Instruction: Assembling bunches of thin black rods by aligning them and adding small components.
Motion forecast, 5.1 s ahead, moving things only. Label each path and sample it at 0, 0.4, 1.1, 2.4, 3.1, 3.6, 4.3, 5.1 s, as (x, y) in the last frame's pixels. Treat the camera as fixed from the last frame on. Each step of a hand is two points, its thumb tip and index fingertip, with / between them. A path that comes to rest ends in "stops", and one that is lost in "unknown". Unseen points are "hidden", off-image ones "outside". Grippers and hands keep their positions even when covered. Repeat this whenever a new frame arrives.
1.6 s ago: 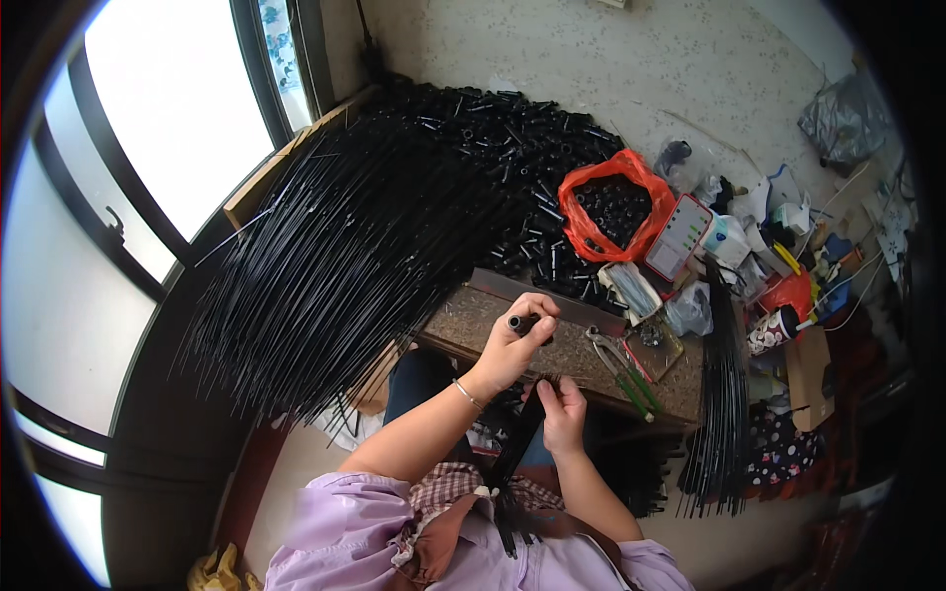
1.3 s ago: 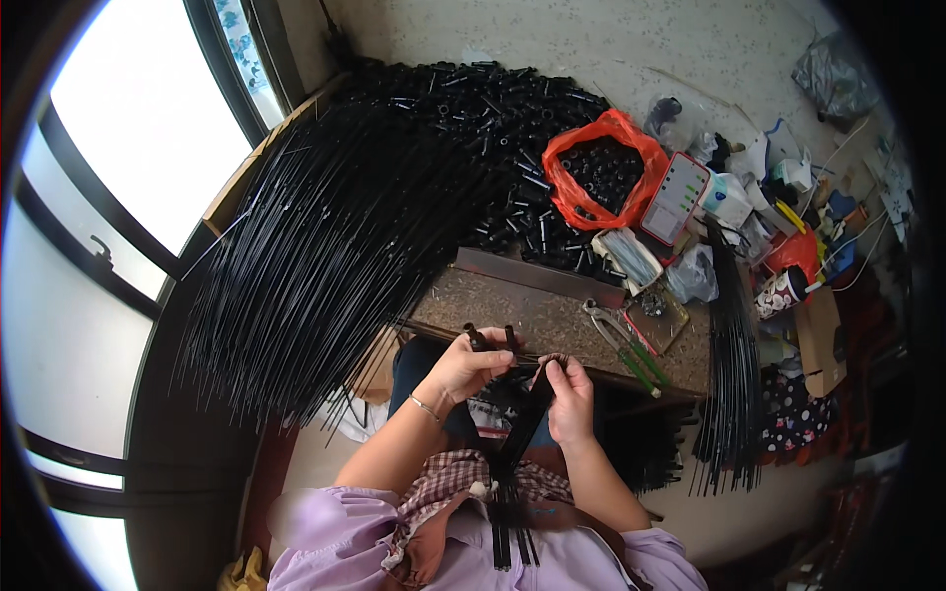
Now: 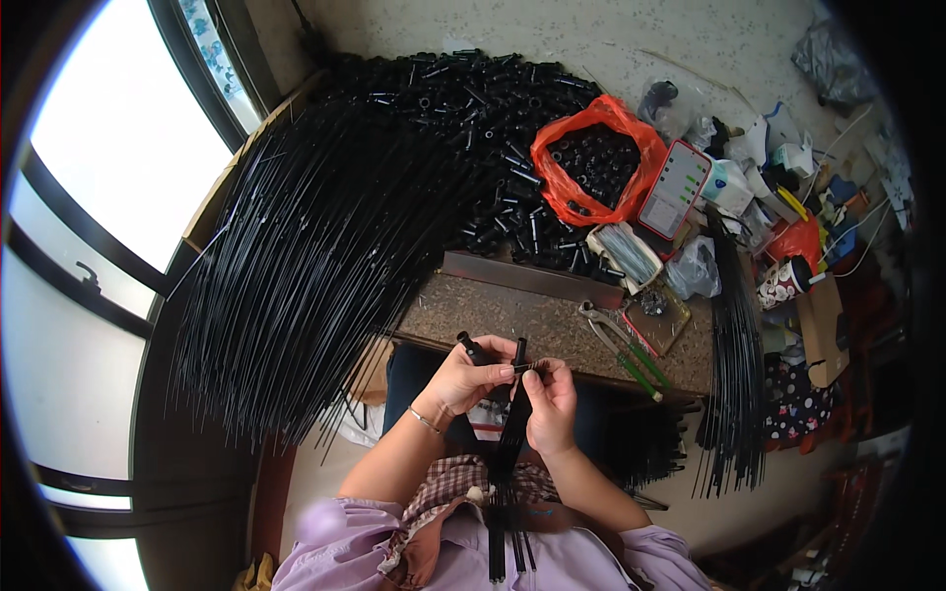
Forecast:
black plastic tube runner: (520, 355) (521, 358) (508, 367) (517, 335) (500, 346) (541, 356) (544, 366) (543, 370)
black plastic tube runner: (473, 349) (485, 372) (471, 361) hidden hidden (506, 384) (498, 390) hidden
left hand: (509, 367)/(515, 350) (518, 381)/(518, 356) (497, 380)/(499, 367) (522, 356)/(530, 336) (505, 365)/(511, 350) (526, 404)/(531, 362) (526, 413)/(527, 380) (508, 390)/(521, 365)
right hand: (529, 374)/(535, 366) (530, 374)/(536, 365) (518, 387)/(499, 376) (515, 388)/(509, 385) (510, 393)/(505, 390) (535, 395)/(525, 377) (536, 403)/(524, 379) (538, 412)/(526, 399)

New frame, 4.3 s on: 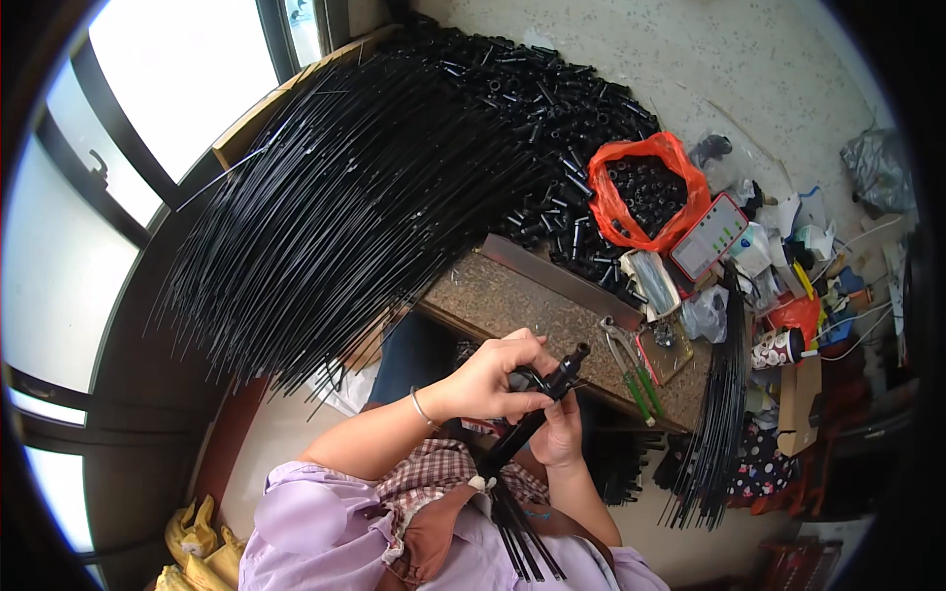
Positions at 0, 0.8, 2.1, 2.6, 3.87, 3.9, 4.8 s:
bunch of thin black rods: (507, 448) (539, 427) (513, 382) (557, 349) (548, 363) (553, 366) (575, 362)
black plastic tube runner: (571, 366) (570, 370) (534, 336) (574, 321) (576, 310) (584, 314) (608, 315)
green-handled pincers: (631, 369) (631, 369) (631, 369) (631, 369) (583, 459) stops
left hand: (546, 408)/(554, 376) (539, 382)/(552, 360) (531, 389)/(543, 364) (572, 371)/(579, 348) (569, 454)/(602, 282) (575, 457)/(609, 292) (601, 468)/(619, 350)
right hand: (553, 400)/(543, 375) (554, 410)/(544, 394) (527, 382)/(550, 373) (568, 384)/(588, 377) (621, 497)/(596, 481) (603, 498)/(583, 476) (571, 512)/(558, 482)

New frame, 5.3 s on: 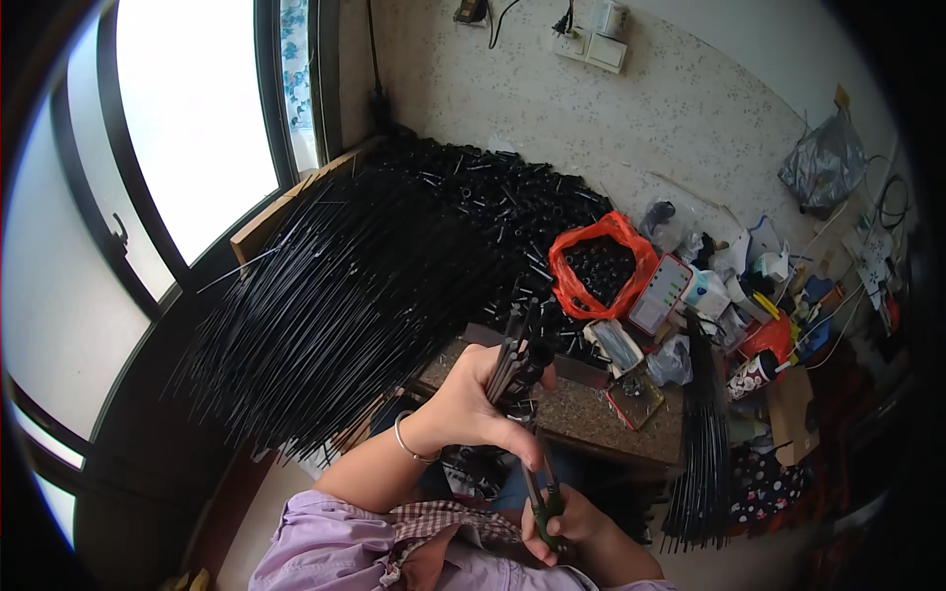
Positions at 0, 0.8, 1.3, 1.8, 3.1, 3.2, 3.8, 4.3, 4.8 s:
bunch of thin black rods: (507, 387) (531, 386) (503, 398) (479, 390) (512, 367) (504, 368) (506, 373) (523, 378) (496, 381)
black plastic tube runner: (535, 361) (562, 363) (517, 366) (492, 365) (536, 345) (527, 348) (531, 346) (548, 357) (504, 374)
green-handled pincers: (540, 485) (540, 473) (541, 460) (588, 431) (533, 463) (538, 447) (562, 430) (547, 462) (641, 381)
left hand: (535, 470)/(544, 379) (563, 436)/(552, 392) (564, 418)/(544, 374) (516, 421)/(507, 399) (543, 388)/(534, 376) (548, 402)/(534, 367) (551, 437)/(541, 370) (567, 419)/(547, 384) (549, 415)/(530, 365)
right hand: (548, 498)/(550, 475) (532, 514)/(511, 492) (523, 489)/(530, 474) (597, 482)/(600, 453) (558, 479)/(560, 457) (565, 465)/(572, 440) (572, 462)/(580, 441) (541, 497)/(523, 476) (625, 407)/(630, 401)

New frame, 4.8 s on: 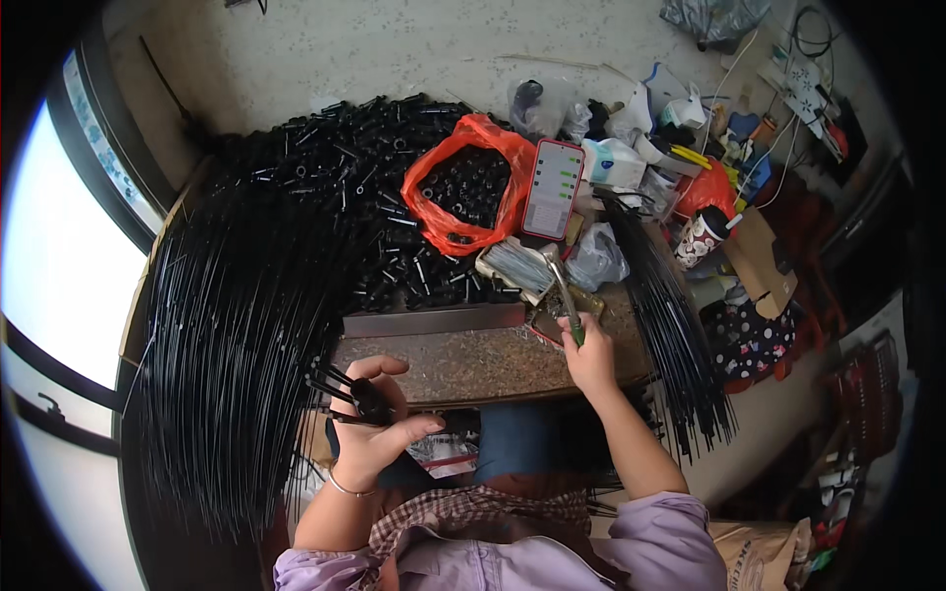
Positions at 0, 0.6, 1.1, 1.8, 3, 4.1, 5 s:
bunch of thin black rods: (359, 409) (394, 403) (494, 453) (495, 468) (392, 425) (380, 414) (356, 430)
black plastic tube runner: (365, 396) (403, 390) (524, 444) (524, 462) hidden (404, 395) (373, 416)
green-handled pincers: (566, 298) (560, 298) (628, 343) (629, 389) (463, 440) (487, 447) (519, 362)
left hand: (439, 422)/(394, 369) (456, 421)/(427, 378) (537, 479)/(495, 377) (530, 514)/(506, 408) (452, 457)/(410, 378) (433, 434)/(404, 413) (411, 440)/(387, 420)
right hand: (557, 336)/(561, 328) (568, 316)/(570, 303) (524, 386)/(549, 370) (527, 412)/(551, 394) (440, 454)/(463, 427) (504, 472)/(493, 443) (528, 389)/(547, 371)

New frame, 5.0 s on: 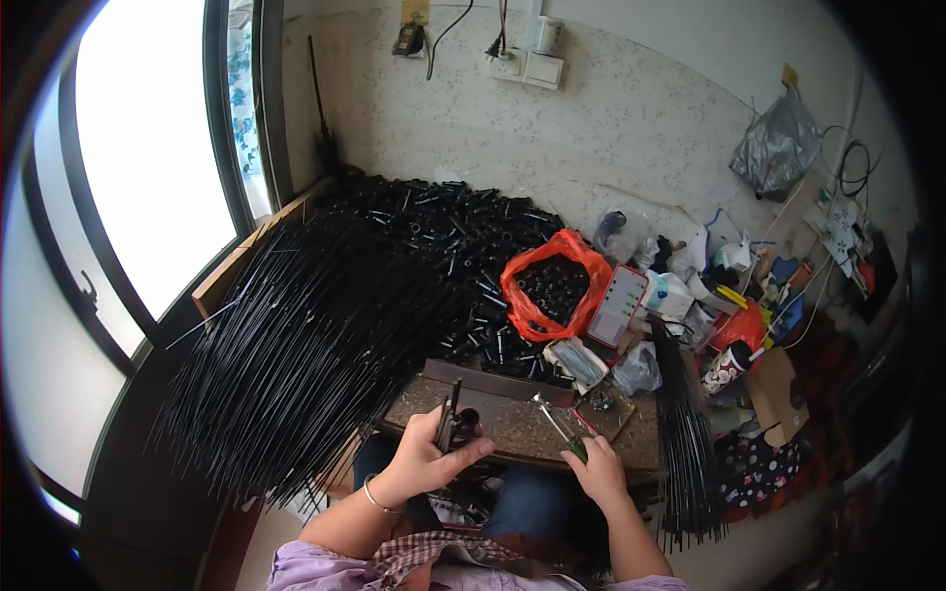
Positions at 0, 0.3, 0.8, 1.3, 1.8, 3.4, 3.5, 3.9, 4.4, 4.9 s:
bunch of thin black rods: (449, 428) (336, 397) (590, 475) (503, 476) (544, 443) (499, 488) (498, 488) (507, 465) (497, 486) (504, 495)
black plastic tube runner: (467, 421) (308, 368) (467, 478) hidden hidden hidden hidden hidden hidden hidden
small black plastic ring cap: hidden hidden hidden hidden hidden (516, 465) (516, 464) (556, 429) (543, 436) (523, 452)
left hand: (491, 446)/(477, 427) (345, 406)/(351, 408) (448, 463)/(473, 469) (535, 451)/(539, 427) (553, 331)/(553, 321) (503, 466)/(512, 462) (502, 464)/(513, 460) (532, 444)/(528, 435) (535, 452)/(529, 440) (525, 462)/(537, 448)
right hand: (565, 454)/(582, 445) (569, 456)/(590, 440) (755, 449)/(729, 417) (562, 439)/(557, 431) (599, 393)/(594, 391) (533, 473)/(518, 452) (532, 474)/(515, 453) (557, 439)/(552, 420) (544, 448)/(550, 431) (520, 468)/(545, 418)

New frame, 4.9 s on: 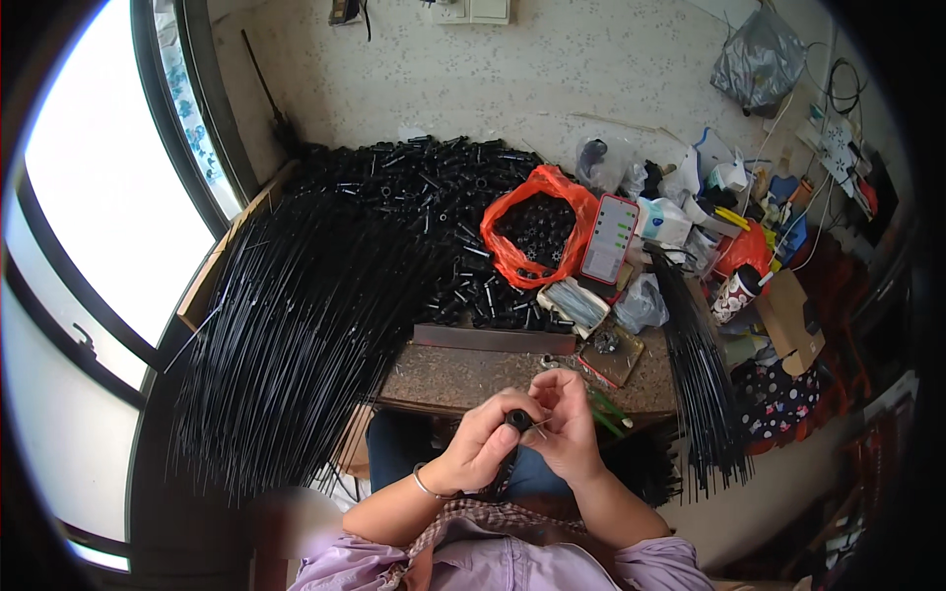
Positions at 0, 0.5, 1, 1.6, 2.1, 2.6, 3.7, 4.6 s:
bunch of thin black rods: (503, 470) (490, 458) (496, 440) (461, 418) (434, 430) (416, 418) (444, 415) (460, 409)
green-handled pincers: (594, 396) (594, 396) (594, 396) (550, 404) (528, 431) (508, 427) (515, 456) (604, 329)
small black plastic ring cap: (517, 421) (481, 418) (491, 413) (460, 394) (433, 405) (415, 392) (442, 392) (457, 396)
left hand: (517, 434)/(534, 414) (487, 430)/(499, 425) (493, 416)/(499, 410) (450, 375)/(504, 378) (416, 376)/(466, 364) (448, 386)/(458, 371) (504, 438)/(484, 372) (516, 411)/(495, 360)
right hand: (517, 438)/(540, 378) (517, 438)/(534, 403) (508, 451)/(514, 428) (562, 454)/(557, 441) (568, 474)/(578, 457) (536, 441)/(554, 400) (529, 485)/(521, 463) (595, 375)/(600, 366)

